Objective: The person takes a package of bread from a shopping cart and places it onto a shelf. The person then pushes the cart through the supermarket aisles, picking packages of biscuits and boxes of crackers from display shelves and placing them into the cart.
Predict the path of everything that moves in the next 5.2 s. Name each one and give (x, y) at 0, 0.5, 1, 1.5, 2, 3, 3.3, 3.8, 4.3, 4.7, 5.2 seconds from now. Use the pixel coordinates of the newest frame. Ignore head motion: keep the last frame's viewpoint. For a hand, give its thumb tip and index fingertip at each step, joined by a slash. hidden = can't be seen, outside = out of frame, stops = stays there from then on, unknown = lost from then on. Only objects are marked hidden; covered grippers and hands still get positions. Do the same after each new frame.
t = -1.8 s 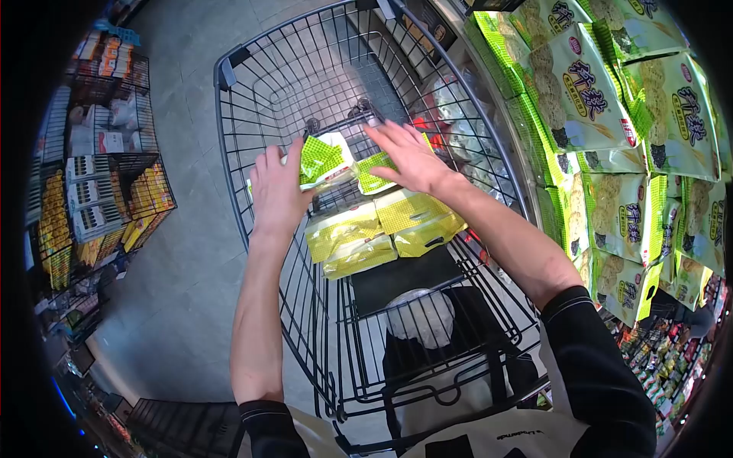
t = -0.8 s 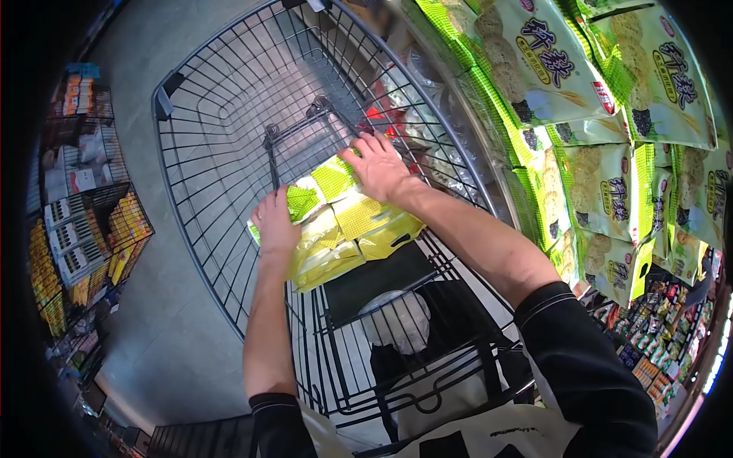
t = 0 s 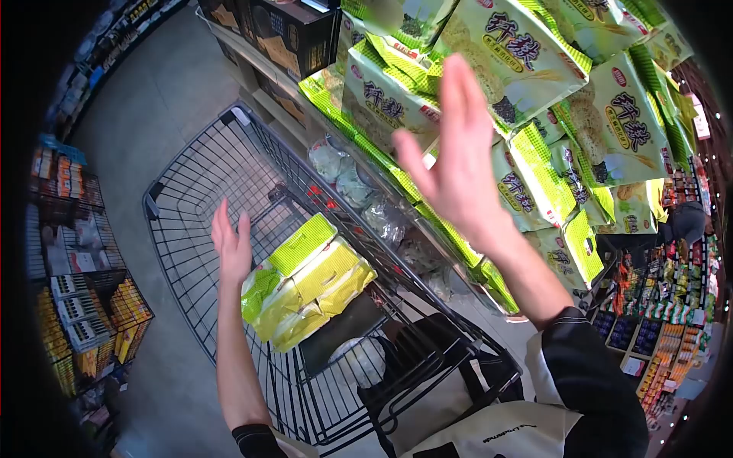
green biscuit bag: (389, 97) (383, 98) (259, 165) (246, 223) (280, 229) (273, 223) stops
green biscuit bag: (569, 252) (569, 252) (569, 252) (569, 252) (569, 252) (569, 252) (569, 252) (542, 267) (420, 328) (219, 263) (216, 255)
left hand: (244, 216)/(223, 201) (314, 173)/(287, 128) (236, 221)/(160, 153) (238, 248)/(218, 224) (246, 240)/(255, 234) (387, 183)/(387, 151) (532, 257)/(561, 233) (545, 286)/(581, 267) (426, 361)/(433, 298) (202, 282)/(205, 238) (214, 271)/(207, 232)
right hand: (403, 139)/(437, 69) (418, 147)/(418, 103) (331, 181)/(244, 158) (264, 212)/(247, 203) (301, 224)/(301, 217) (561, 208)/(590, 171) (564, 270)/(600, 240) (574, 296)/(595, 266) (481, 330)/(475, 285) (245, 272)/(221, 231) (240, 253)/(215, 233)

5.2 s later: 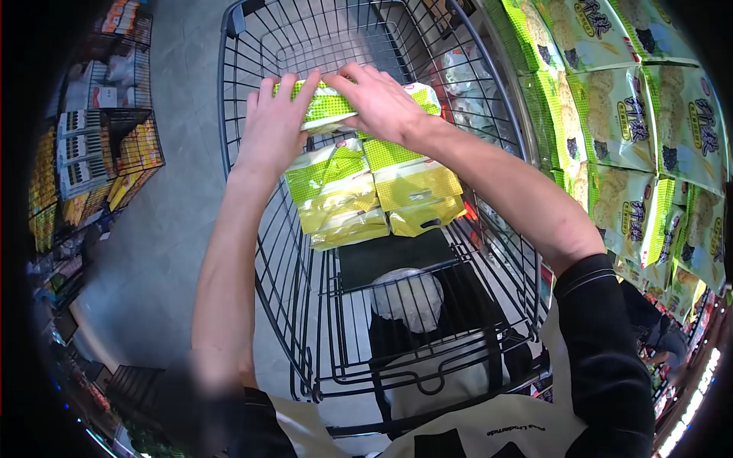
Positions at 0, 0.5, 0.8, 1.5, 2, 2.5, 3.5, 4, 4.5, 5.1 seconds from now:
metal shopping cart: (378, 195) (378, 195) (378, 195) (378, 195) (366, 154) (342, 141) (285, 13) outside outside outside
green biscuit bag: (315, 106) (309, 128) (322, 139) outside stops
left hand: (295, 126)/(317, 72) (292, 154)/(298, 99) (329, 159)/(304, 120) (355, 380)/(365, 345) (363, 416)/(379, 401) (358, 409)/(349, 402) (245, 296)/(237, 287) (184, 161)/(172, 159) (172, 91)/(164, 92) (152, 60)/(172, 41)
right hand: (344, 119)/(326, 79) (338, 130)/(311, 104) (333, 159)/(320, 117) (514, 321)/(502, 308) (508, 394)/(494, 367) (501, 375)/(506, 350) (480, 256)/(490, 222) (443, 79)/(459, 66) outside outside

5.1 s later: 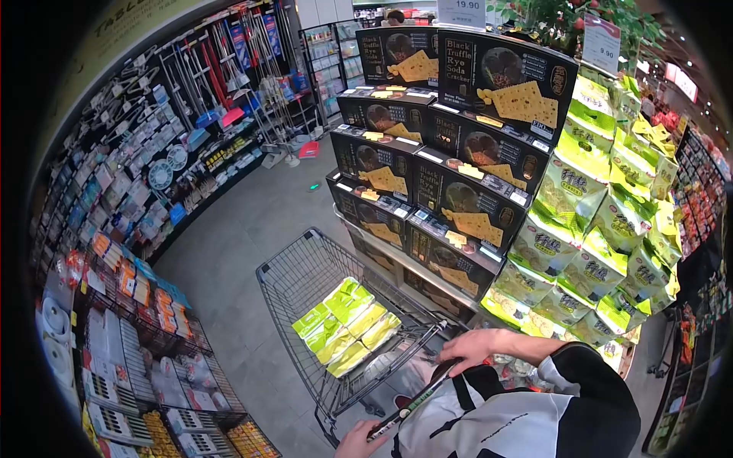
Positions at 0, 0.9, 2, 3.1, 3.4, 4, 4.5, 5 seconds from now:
black cracker box: (467, 203) (459, 197) (403, 263) (337, 320) (337, 322) (333, 346) (328, 344) (321, 342)
left hand: (385, 434)/(377, 422) (395, 326)/(391, 311) (366, 311)/(332, 280) (305, 357)/(318, 345) (319, 355)/(333, 351) (330, 377)/(340, 375) (344, 366)/(344, 375) (384, 267)/(381, 265)
right hand: (452, 370)/(439, 360) (492, 205)/(495, 171) (460, 233)/(433, 197) (359, 299)/(374, 278) (340, 311)/(359, 295) (338, 336)/(347, 318) (343, 338)/(350, 319) (426, 262)/(426, 243)

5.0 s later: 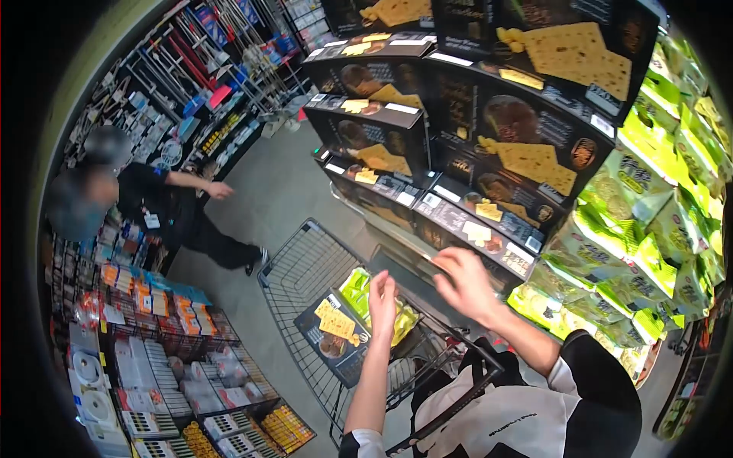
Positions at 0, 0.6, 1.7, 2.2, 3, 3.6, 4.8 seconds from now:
black cracker box: (472, 238) (455, 243) (353, 295) (340, 340) stops
left hand: (389, 279)/(386, 272) (466, 255)/(443, 251) (358, 341)/(356, 333) (343, 374)/(328, 379) (377, 387)/(368, 381) (377, 397)/(378, 398) (381, 425)/(378, 416)
right hand: (437, 283)/(436, 258) (488, 293)/(500, 252) (387, 318)/(387, 281) (364, 345)/(367, 325) (385, 351)/(386, 338) (397, 375)/(396, 370) (489, 400)/(484, 398)

